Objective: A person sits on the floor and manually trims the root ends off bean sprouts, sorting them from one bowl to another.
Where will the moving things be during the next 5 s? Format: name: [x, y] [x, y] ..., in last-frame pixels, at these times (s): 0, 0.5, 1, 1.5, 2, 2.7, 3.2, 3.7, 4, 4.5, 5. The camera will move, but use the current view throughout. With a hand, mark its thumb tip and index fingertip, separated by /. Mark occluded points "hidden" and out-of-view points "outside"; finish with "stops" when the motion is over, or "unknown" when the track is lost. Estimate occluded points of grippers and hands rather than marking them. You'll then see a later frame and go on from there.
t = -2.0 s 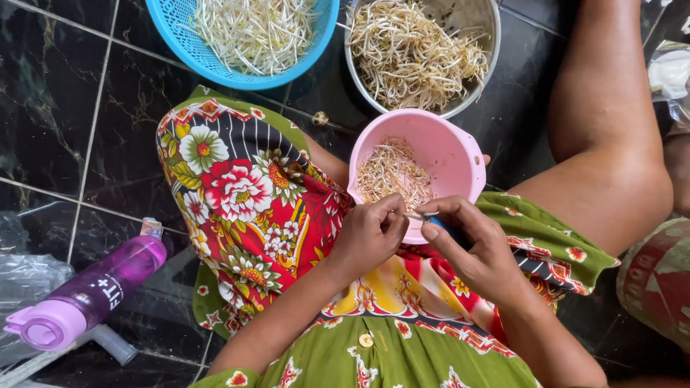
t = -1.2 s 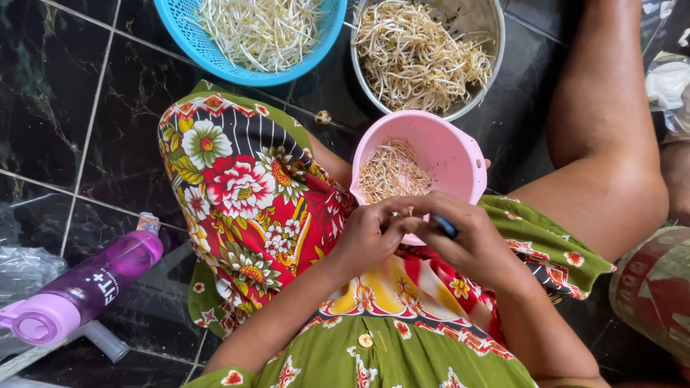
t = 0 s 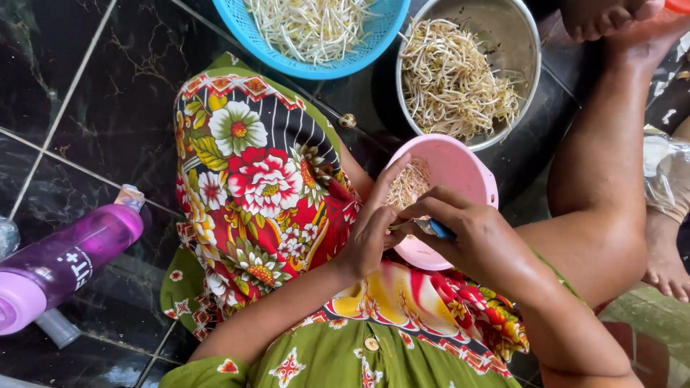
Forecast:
small blue-handled knife: [440, 228] [508, 112] [499, 117] [590, 123] [586, 113] [500, 124] [507, 112] [535, 88] [535, 95] [517, 89] [558, 97]
left hand: [394, 213]/[408, 158] [396, 213]/[413, 164] [404, 222]/[430, 177] [412, 215]/[433, 175] [414, 221]/[443, 186] [419, 227]/[441, 191] [419, 231]/[444, 202] [421, 233]/[444, 215] [421, 234]/[444, 219] stops
right hand: [415, 234]/[408, 220] [459, 105]/[454, 79] [490, 120]/[494, 115] [544, 112]/[549, 104] [544, 100]/[542, 87] [486, 130]/[492, 123] [489, 122]/[491, 105] [506, 82]/[518, 75] [519, 90]/[521, 75] [503, 90]/[514, 76] [536, 98]/[541, 86]

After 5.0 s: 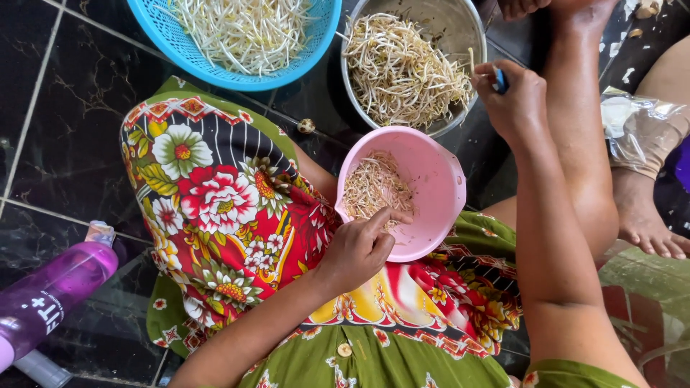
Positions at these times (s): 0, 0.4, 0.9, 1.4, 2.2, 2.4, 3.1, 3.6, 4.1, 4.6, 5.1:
small blue-handled knife: [499, 80] [458, 86] [504, 79] [476, 87] [451, 75] [450, 68] [478, 81] [498, 175] [434, 256] [438, 270] [436, 251]
bean sprout: hidden hidden hidden hidden hidden hidden hidden [444, 163] [395, 224] [392, 225] [391, 242]
left hand: [384, 236]/[404, 220] [384, 238]/[404, 223] [386, 234]/[407, 221] [384, 236]/[406, 221] [388, 238]/[408, 225] [387, 236]/[407, 225] [385, 242]/[403, 230] [389, 239]/[409, 224] [386, 236]/[399, 220] [393, 238]/[392, 237] [397, 249]/[394, 252]
right hand: [478, 83]/[481, 71] [444, 88]/[447, 75] [486, 78]/[484, 64] [455, 86]/[457, 79] [428, 82]/[431, 66] [436, 78]/[439, 70] [458, 83]/[464, 79] [449, 175]/[450, 164] [400, 243]/[401, 241] [428, 245]/[408, 238] [410, 246]/[403, 241]

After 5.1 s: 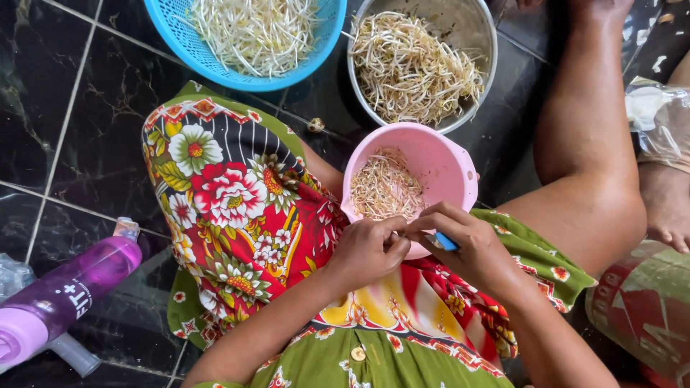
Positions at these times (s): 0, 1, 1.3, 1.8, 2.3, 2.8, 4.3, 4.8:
small blue-handled knife: [444, 241] [424, 236] [420, 238] [432, 240] [445, 242] [432, 236] hidden hidden
bean sprout: [399, 233] [415, 232] [412, 235] [393, 227] [398, 222] hidden hidden hidden
left hand: [405, 241]/[403, 244] [406, 233]/[402, 244] [403, 237]/[401, 245] [402, 238]/[395, 245] [396, 230]/[397, 240] [394, 236]/[389, 241] [411, 236]/[409, 239] [401, 250]/[403, 253]
right hand: [417, 237]/[410, 232] [428, 246]/[412, 229] [424, 246]/[410, 231] [433, 221]/[425, 185] [412, 236]/[403, 224] [408, 244]/[402, 235] unknown

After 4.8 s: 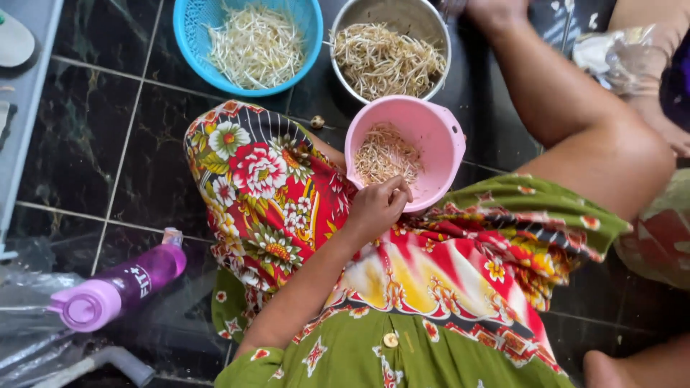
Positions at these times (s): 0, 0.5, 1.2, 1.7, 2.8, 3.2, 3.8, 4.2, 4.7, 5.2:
small blue-handled knife: hidden hidden [449, 110] [444, 85] [360, 41] [411, 20] [455, 47] [466, 58] [461, 115] [428, 172]
pink plastic bowl: [404, 153] [404, 153] [414, 162] [395, 169] stops
bean sprout: hidden hidden hidden hidden hidden hidden [412, 46] [424, 47] [401, 103] [385, 146]
left hand: [402, 193]/[405, 197] [401, 207]/[402, 210] [400, 194]/[405, 200] [402, 188]/[409, 197] [401, 193]/[404, 201] [405, 201]/[405, 209] [400, 191]/[406, 198] [402, 194]/[405, 200] [401, 179]/[412, 182] [387, 159]/[398, 159]
right hand: outside [438, 9]/outside [444, 125]/[436, 110] [434, 96]/[425, 91] [360, 45]/[351, 36] [389, 35]/[385, 26] [424, 42]/[422, 36] [446, 47]/[433, 46] [421, 127]/[422, 118] [398, 175]/[396, 164]

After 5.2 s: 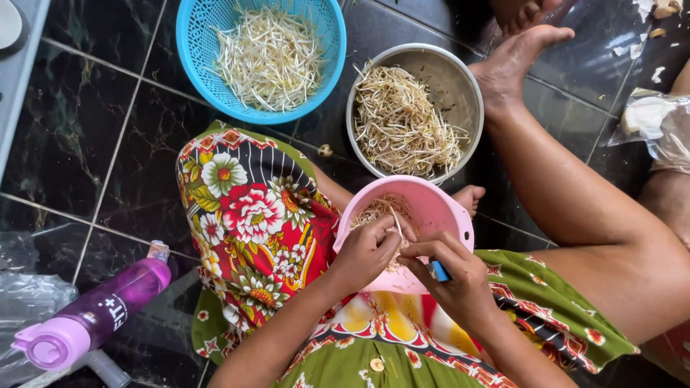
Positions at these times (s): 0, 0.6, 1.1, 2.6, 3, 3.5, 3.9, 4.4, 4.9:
small blue-handled knife: [439, 271] [442, 275] [432, 252] [437, 256] [435, 271] [423, 183] [386, 90] [446, 85] [410, 83]
bean sprout: [398, 226] [400, 230] [411, 239] hidden hidden hidden hidden hidden hidden
left hand: [397, 239]/[409, 241] [396, 240]/[397, 245] [399, 247]/[395, 251] [389, 252]/[388, 258] [390, 264]/[396, 264] [390, 253]/[390, 260] [387, 252]/[391, 256] [383, 253]/[381, 259] [385, 249]/[387, 254]
right hand: [406, 264]/[407, 253] [447, 244]/[418, 221] [421, 257]/[409, 226] [419, 265]/[427, 259] [405, 277]/[395, 262] [392, 194]/[386, 179] [372, 105]/[367, 73] [431, 102]/[430, 64] [406, 83]/[395, 68]

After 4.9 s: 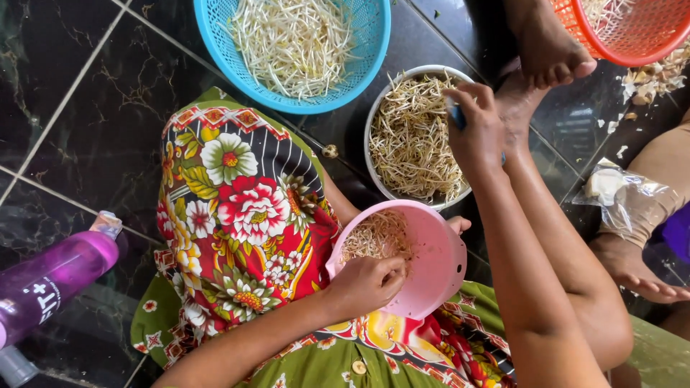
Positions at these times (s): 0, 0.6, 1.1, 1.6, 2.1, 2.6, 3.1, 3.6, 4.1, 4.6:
small blue-handled knife: [457, 115] [509, 155] [523, 229] [490, 183] [498, 262] [446, 274] [443, 304] [443, 298] [443, 292] [443, 286]
bean sprout: hidden [470, 134] [485, 206] hidden hidden hidden hidden hidden hidden hidden
bean sprout: hidden hidden hidden hidden [446, 265] [408, 267] [411, 265] [414, 267] [409, 274] hidden
left hand: [397, 278]/[397, 282] [402, 282]/[400, 285] [409, 278]/[408, 284] [403, 274]/[399, 277] [406, 274]/[405, 276] [402, 269]/[411, 277] [399, 269]/[403, 280] stops
right hand: [452, 114]/[447, 96] [479, 145]/[476, 140] [494, 217]/[488, 209] [471, 183]/[473, 162] [457, 264]/[453, 255] [417, 279]/[410, 267] [452, 274]/[420, 251] [423, 276]/[412, 259] [429, 268]/[430, 235] [405, 285]/[407, 273]

